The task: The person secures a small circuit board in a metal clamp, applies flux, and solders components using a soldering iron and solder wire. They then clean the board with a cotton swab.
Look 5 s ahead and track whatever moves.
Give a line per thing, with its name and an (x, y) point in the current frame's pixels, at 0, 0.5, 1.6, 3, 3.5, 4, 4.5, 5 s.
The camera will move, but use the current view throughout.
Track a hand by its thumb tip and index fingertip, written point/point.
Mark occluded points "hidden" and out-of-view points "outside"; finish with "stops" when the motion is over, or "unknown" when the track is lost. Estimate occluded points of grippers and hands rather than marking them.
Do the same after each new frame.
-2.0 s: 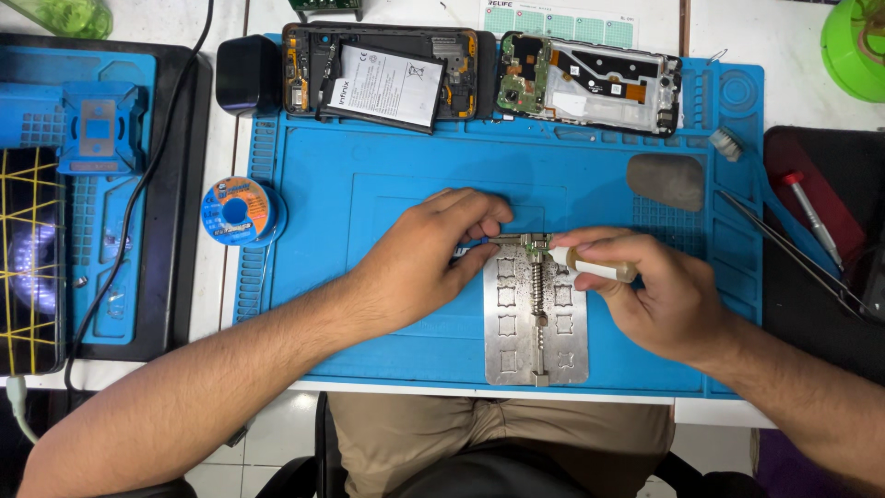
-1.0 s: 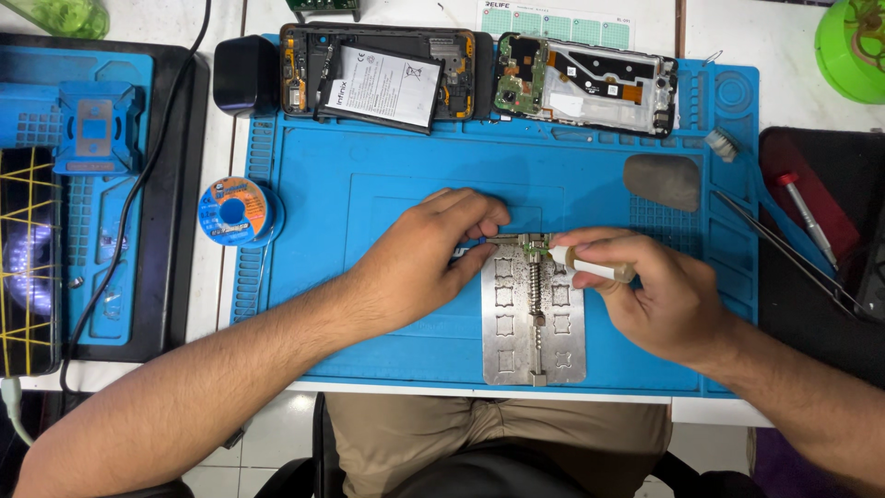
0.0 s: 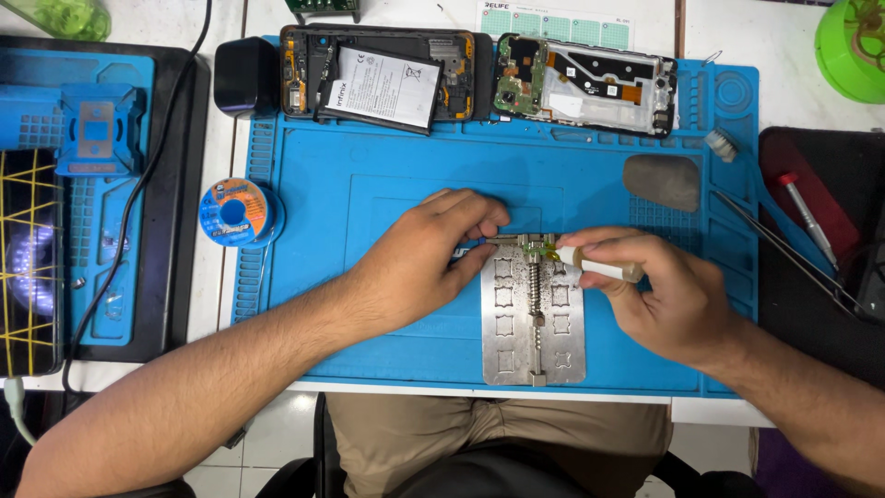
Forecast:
small flux bottle with white nozzle: (600, 266) (644, 185) (842, 98) stops
left hand: (490, 251)/(499, 228) (478, 254)/(497, 232) (497, 291)/(520, 267) (545, 396)/(543, 371) stops
right hand: (595, 268)/(604, 249) (628, 198)/(642, 159) outside outside outside outside outside outside

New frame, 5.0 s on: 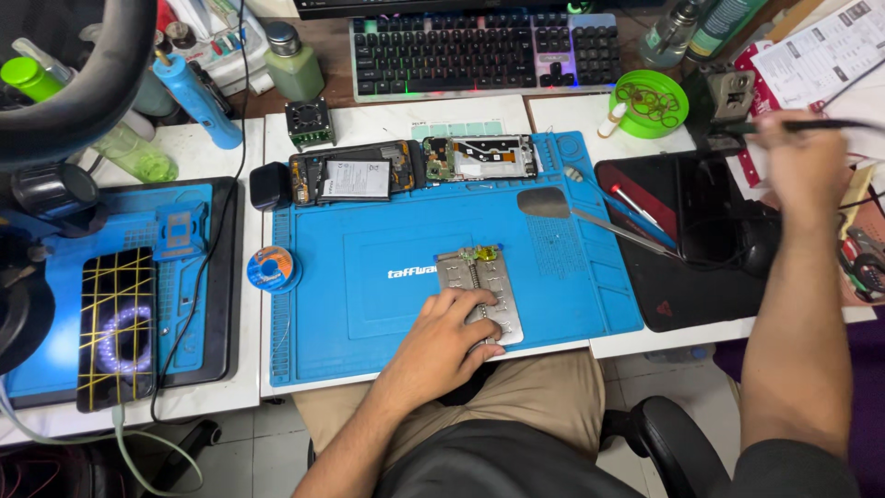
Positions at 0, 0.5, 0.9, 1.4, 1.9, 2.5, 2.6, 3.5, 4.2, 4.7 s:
metal PCB clamp with small circuit board: (480, 297) (481, 298) (481, 301) (478, 304) (478, 304) (476, 309) (476, 309) (457, 321) (447, 329) (456, 326)
soldering iron with green grip: (758, 127) (756, 127) (752, 134) (747, 134) (796, 123) (572, 289) (556, 297) (515, 277) (748, 141) (678, 179)
left hand: (501, 356)/(496, 339) (502, 358)/(496, 342) (499, 358)/(493, 342) (499, 357)/(493, 343) (495, 362)/(490, 348) (489, 366)/(486, 348) (488, 368)/(483, 347) (475, 378)/(468, 364) (466, 375)/(459, 364) (465, 372)/(462, 364)
right hand: (765, 126)/(762, 119) (757, 127)/(753, 125) (756, 130)/(752, 127) (752, 135)/(751, 131) (812, 120)/(796, 120) (561, 293)/(568, 284) (544, 305)/(546, 294) (498, 304)/(495, 276) (740, 145)/(744, 136) unknown

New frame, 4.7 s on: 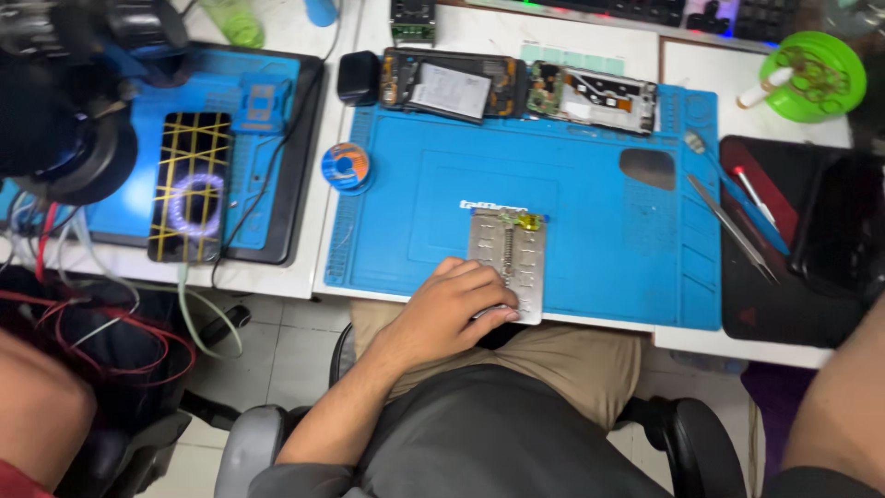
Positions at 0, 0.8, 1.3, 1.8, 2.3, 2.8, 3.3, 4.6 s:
soldering iron with green grip: (821, 165) (582, 235) (599, 209) (590, 205) (587, 205) (642, 227) (599, 259) (600, 257)
blue and orange solder spool: (346, 166) (469, 230) (372, 169) stops
thin strand of solder wire: hidden hidden (472, 215) (500, 250) (496, 246) (418, 210) (433, 209) (435, 211)
left hand: (513, 319)/(512, 310) (481, 245)/(473, 201) (384, 196)/(391, 151) (484, 255)/(477, 249) (477, 256)/(474, 252) (490, 235)/(486, 228) (506, 241)/(504, 234) (509, 244)/(506, 237)

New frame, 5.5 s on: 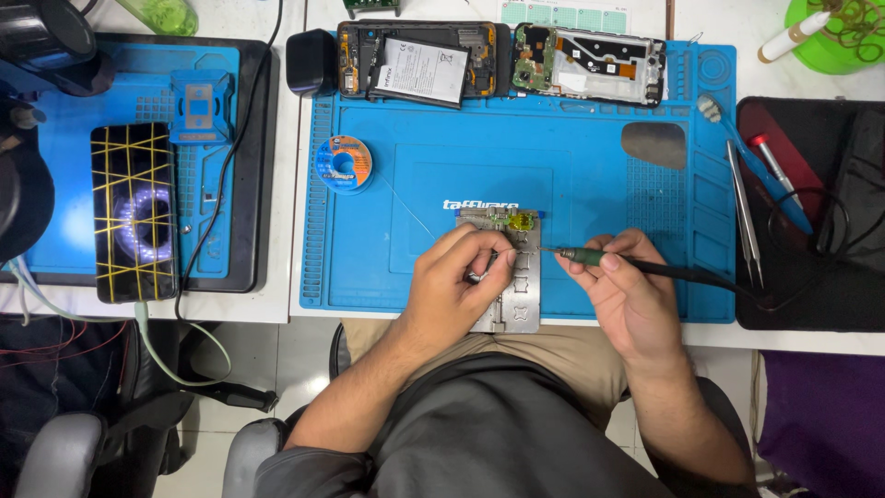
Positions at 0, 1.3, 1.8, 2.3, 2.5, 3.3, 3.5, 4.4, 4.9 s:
metal PCB clamp with small circuit board: (503, 271) (503, 271) (503, 271) (497, 280) (497, 268) (473, 252) stops
small flux bottle with white nozzle: (792, 36) (792, 36) (792, 36) (792, 36) (792, 36) (671, 147) (580, 218) (572, 224) (572, 225)
soldering iron with green grip: (611, 261) hidden hidden hidden (776, 117) (750, 106) (631, 167) (618, 178) (619, 178)
thin strand of solder wire: (420, 223) hidden hidden (401, 261) hidden hidden hidden hidden hidden
left hand: (512, 258)/(507, 251) (490, 259)/(489, 252) (440, 249)/(437, 239) (498, 291)/(479, 279) (491, 285)/(482, 267) (474, 260)/(474, 249) stops
right hand: (609, 262)/(611, 254) outside unknown

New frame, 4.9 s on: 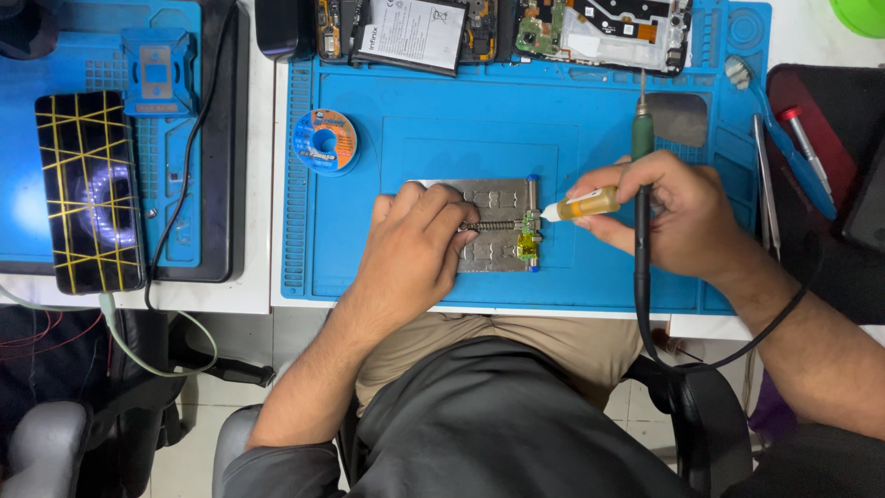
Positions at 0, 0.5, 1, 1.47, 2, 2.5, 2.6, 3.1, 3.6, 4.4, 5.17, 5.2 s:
small flux bottle with white nozzle: (585, 205) (586, 206) (583, 207) (587, 211) (581, 218) (582, 220) (586, 219) (728, 118) (879, 9) (830, 1) stops
soldering iron with green grip: (643, 152) (644, 154) (641, 159) (648, 163) (638, 172) (637, 175) (642, 174) (781, 100) outside (730, 222) (621, 266) (620, 266)
left hand: (471, 235)/(474, 222) (471, 236)/(474, 223) (469, 237)/(473, 224) (470, 236)/(473, 223) (470, 238)/(474, 224) (468, 238)/(471, 225) (469, 239)/(473, 225) (476, 239)/(480, 224) (477, 249)/(477, 240) (489, 231)/(499, 213) (497, 246)/(487, 230) (501, 249)/(487, 232)
right hand: (586, 224)/(622, 190) (588, 222)/(623, 193) (584, 224)/(622, 199) (589, 231)/(629, 204) (583, 238)/(622, 212) (583, 238)/(622, 215) (589, 240)/(626, 214) outside (843, 39)/outside (706, 233)/(710, 214) (611, 279)/(615, 264) (610, 279)/(614, 264)

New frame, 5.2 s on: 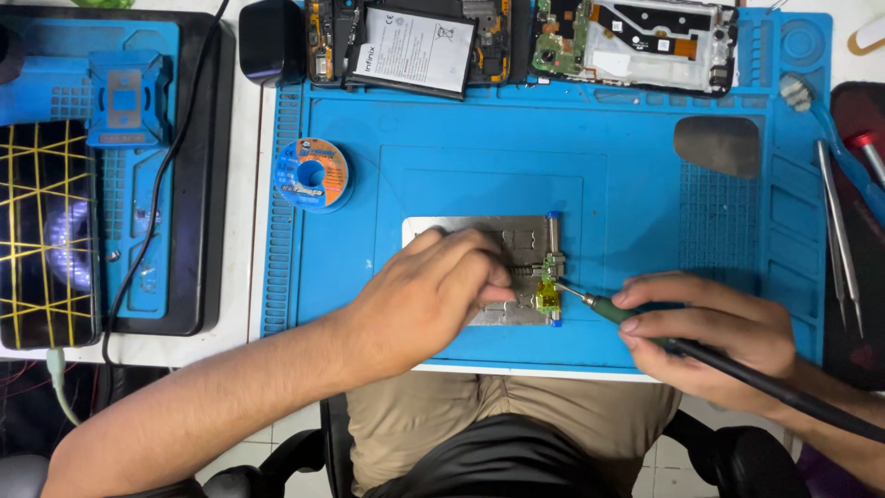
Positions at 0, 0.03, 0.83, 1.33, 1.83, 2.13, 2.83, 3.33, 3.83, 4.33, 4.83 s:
soldering iron with green grip: (639, 325) (638, 325) (634, 324) (633, 325) (631, 322) (660, 293) (638, 287) stops
thin strand of solder wire: (387, 198) (387, 198) (391, 199) (389, 199) (390, 199) (405, 214) (391, 199) stops
left hand: (498, 301)/(486, 284) (502, 305)/(486, 287) (502, 304)/(494, 288) (506, 303)/(495, 288) (506, 301)/(494, 287) (496, 280)/(490, 266) (499, 295)/(494, 281) stops
right hand: (627, 338)/(632, 323) (627, 338)/(632, 323) (624, 340)/(634, 319) (622, 341)/(635, 320) (624, 346)/(634, 315) (662, 320)/(669, 273) (632, 307)/(638, 276) stops

